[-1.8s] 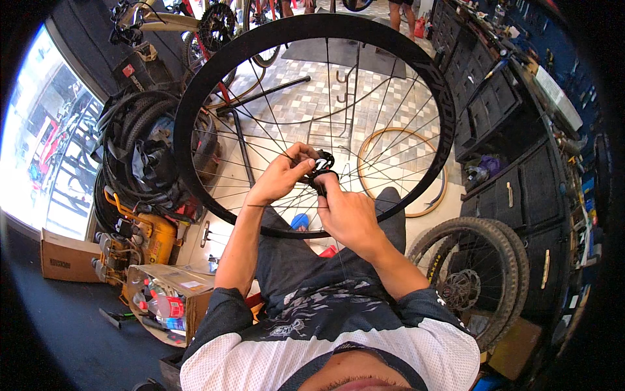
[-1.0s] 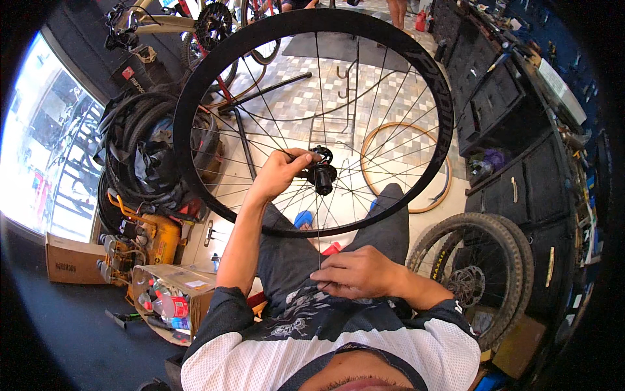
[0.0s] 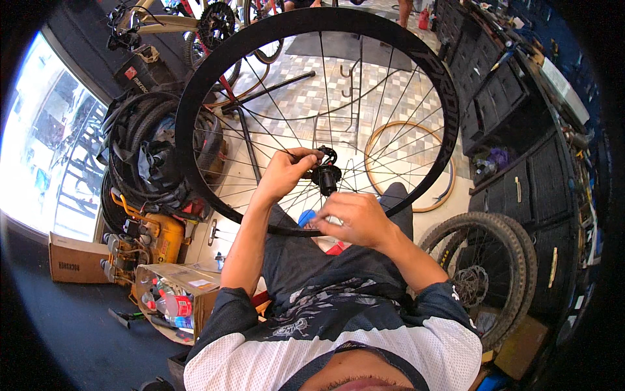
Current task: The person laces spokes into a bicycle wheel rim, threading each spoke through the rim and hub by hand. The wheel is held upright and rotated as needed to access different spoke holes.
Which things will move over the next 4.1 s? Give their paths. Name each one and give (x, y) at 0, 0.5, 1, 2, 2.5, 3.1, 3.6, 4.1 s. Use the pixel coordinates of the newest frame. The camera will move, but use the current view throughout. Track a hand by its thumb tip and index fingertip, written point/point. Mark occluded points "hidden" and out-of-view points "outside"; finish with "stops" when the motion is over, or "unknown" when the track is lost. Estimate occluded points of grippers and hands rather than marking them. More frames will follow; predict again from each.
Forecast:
thin metal spoke: (320, 200) (323, 145) (323, 111) (330, 104) (329, 104) (326, 117) (327, 162) (334, 206)
left hand: (314, 159)/(320, 157) (315, 159)/(320, 158) (315, 157)/(321, 149) (315, 159)/(323, 152) (315, 159)/(323, 151) (313, 154)/(320, 146) (316, 153)/(320, 146) (312, 140)/(317, 141)
right hand: (317, 224)/(326, 218) (320, 177)/(330, 165) (365, 144)/(355, 138) (340, 123)/(340, 124) (337, 125)/(338, 127) (340, 148)/(336, 134) (340, 176)/(333, 166) (347, 227)/(333, 219)

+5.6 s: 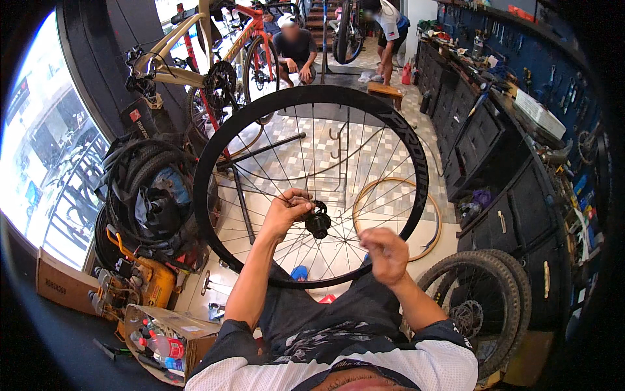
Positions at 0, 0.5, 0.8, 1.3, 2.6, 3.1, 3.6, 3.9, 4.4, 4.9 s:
thin metal spoke: (344, 236) (343, 233) (359, 213) (310, 152) (314, 165) (304, 158) (314, 161) (313, 159) (307, 158) (301, 163)
left hand: (311, 203)/(309, 197) (310, 202)/(308, 196) (312, 202)/(309, 197) (310, 201)/(307, 196) (312, 212)/(310, 209) (310, 206)/(309, 201) (273, 152)/(272, 145) (280, 134)/(283, 128) (276, 117)/(285, 112) (280, 117)/(288, 116)
right hand: (365, 244)/(363, 236) (366, 249)/(363, 246) (400, 207)/(396, 202) (304, 130)/(309, 116) (315, 154)/(319, 141) (306, 153)/(309, 149) (312, 161)/(309, 156) (320, 162)/(317, 157) (309, 163)/(312, 151) (304, 166)/(302, 142)

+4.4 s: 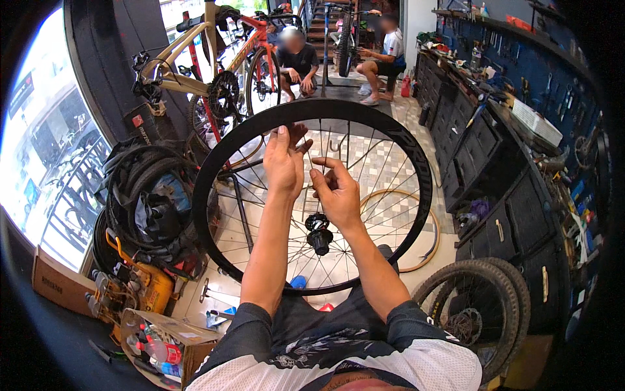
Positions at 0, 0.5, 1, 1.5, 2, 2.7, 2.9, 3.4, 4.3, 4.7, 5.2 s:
left hand: (281, 127)/(290, 123) (286, 128)/(293, 128) (286, 130)/(292, 131) (287, 130)/(291, 132) (287, 131)/(289, 134) (287, 133)/(291, 134) (286, 132)/(290, 134) (288, 130)/(291, 132) stops
right hand: (312, 173)/(315, 161) (308, 176)/(306, 152) (311, 182)/(308, 160) (311, 179)/(309, 158) (311, 184)/(308, 162) (310, 183)/(308, 160) stops

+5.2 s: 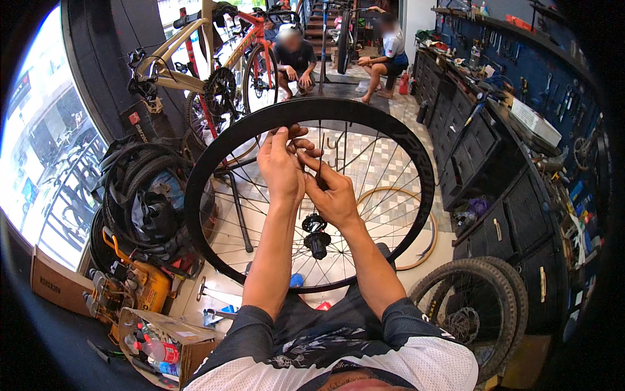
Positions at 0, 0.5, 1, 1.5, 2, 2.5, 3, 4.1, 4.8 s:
left hand: (285, 127)/(290, 129) (281, 129)/(292, 128) (286, 129)/(288, 127) (286, 127)/(291, 130) (283, 127)/(291, 130) (286, 130)/(290, 129) (282, 129)/(289, 128) (342, 129)/(342, 127) (347, 123)/(350, 129)
right hand: (307, 178)/(303, 155) (304, 178)/(302, 154) (303, 178)/(301, 152) (304, 178)/(300, 151) (305, 178)/(300, 149) (303, 178)/(301, 151) (303, 177)/(299, 150) (338, 187)/(354, 156) (342, 183)/(345, 155)

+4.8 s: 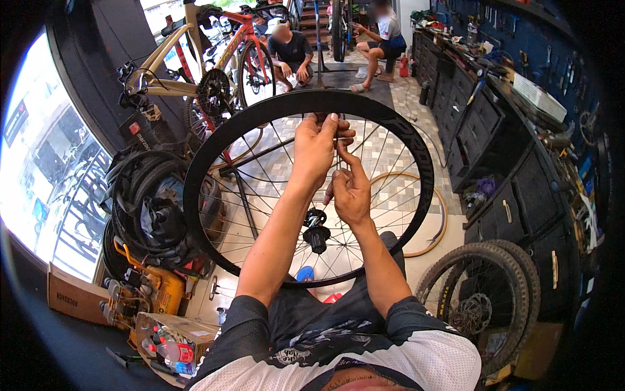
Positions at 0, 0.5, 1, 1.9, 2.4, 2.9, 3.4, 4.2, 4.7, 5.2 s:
left hand: (333, 113)/(338, 119) (339, 116)/(339, 125) (336, 115)/(342, 122) (338, 116)/(339, 119) (337, 116)/(341, 119) (340, 119)/(337, 116) (337, 114)/(338, 117) (333, 110)/(336, 115) (328, 110)/(331, 114) (326, 182)/(314, 163)
right hand: (335, 175)/(336, 145) (332, 173)/(335, 148) (330, 171)/(335, 145) (329, 171)/(334, 146) (328, 172)/(333, 148) (325, 173)/(334, 147) (326, 169)/(331, 143) (323, 169)/(326, 145) (325, 168)/(328, 138) (318, 172)/(317, 156)

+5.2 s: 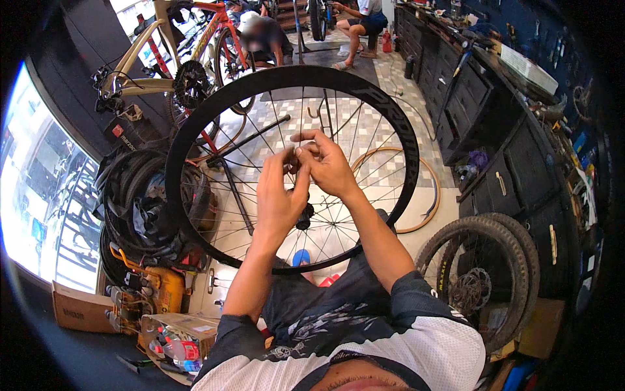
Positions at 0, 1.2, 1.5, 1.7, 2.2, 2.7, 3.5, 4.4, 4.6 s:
left hand: (305, 164)/(292, 145) (272, 195)/(268, 199) (281, 204)/(281, 205) (284, 202)/(285, 203) (279, 192)/(287, 200) (289, 190)/(290, 180) (288, 191)/(291, 183) (290, 194)/(290, 189) (290, 196)/(286, 195)
right hand: (297, 154)/(296, 137) (405, 130)/(400, 138) (392, 105)/(395, 107) (380, 111)/(389, 99) (252, 147)/(252, 132) (267, 153)/(262, 150) (262, 143)/(264, 138) (270, 164)/(268, 162) (268, 170)/(276, 165)

